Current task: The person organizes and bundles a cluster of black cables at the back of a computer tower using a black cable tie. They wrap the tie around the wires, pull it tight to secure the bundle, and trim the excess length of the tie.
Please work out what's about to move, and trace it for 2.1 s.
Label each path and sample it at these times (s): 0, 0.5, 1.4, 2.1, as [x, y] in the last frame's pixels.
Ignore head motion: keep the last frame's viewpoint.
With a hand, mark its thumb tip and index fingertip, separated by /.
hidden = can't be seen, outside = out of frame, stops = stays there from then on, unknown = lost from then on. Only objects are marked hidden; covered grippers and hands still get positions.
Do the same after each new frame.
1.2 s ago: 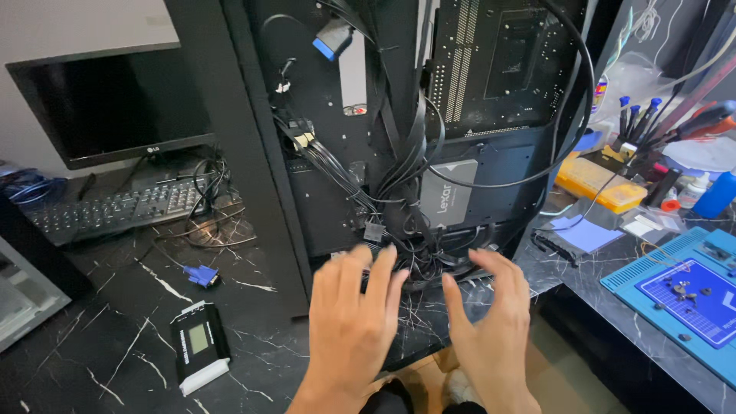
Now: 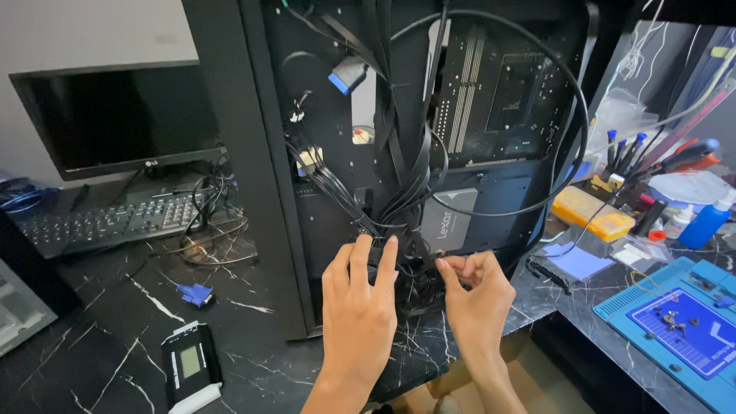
black computer tower: [391, 155] [391, 155] [394, 165] [362, 168]
bundle of black cables: [408, 270] [402, 263] [391, 269] [391, 269]
left hand: [384, 269]/[391, 241] [391, 272]/[387, 243] [263, 194]/[272, 209] [240, 198]/[267, 186]
right hand: [442, 263]/[463, 280] [449, 272]/[468, 282] [409, 264]/[508, 224] [489, 250]/[514, 225]

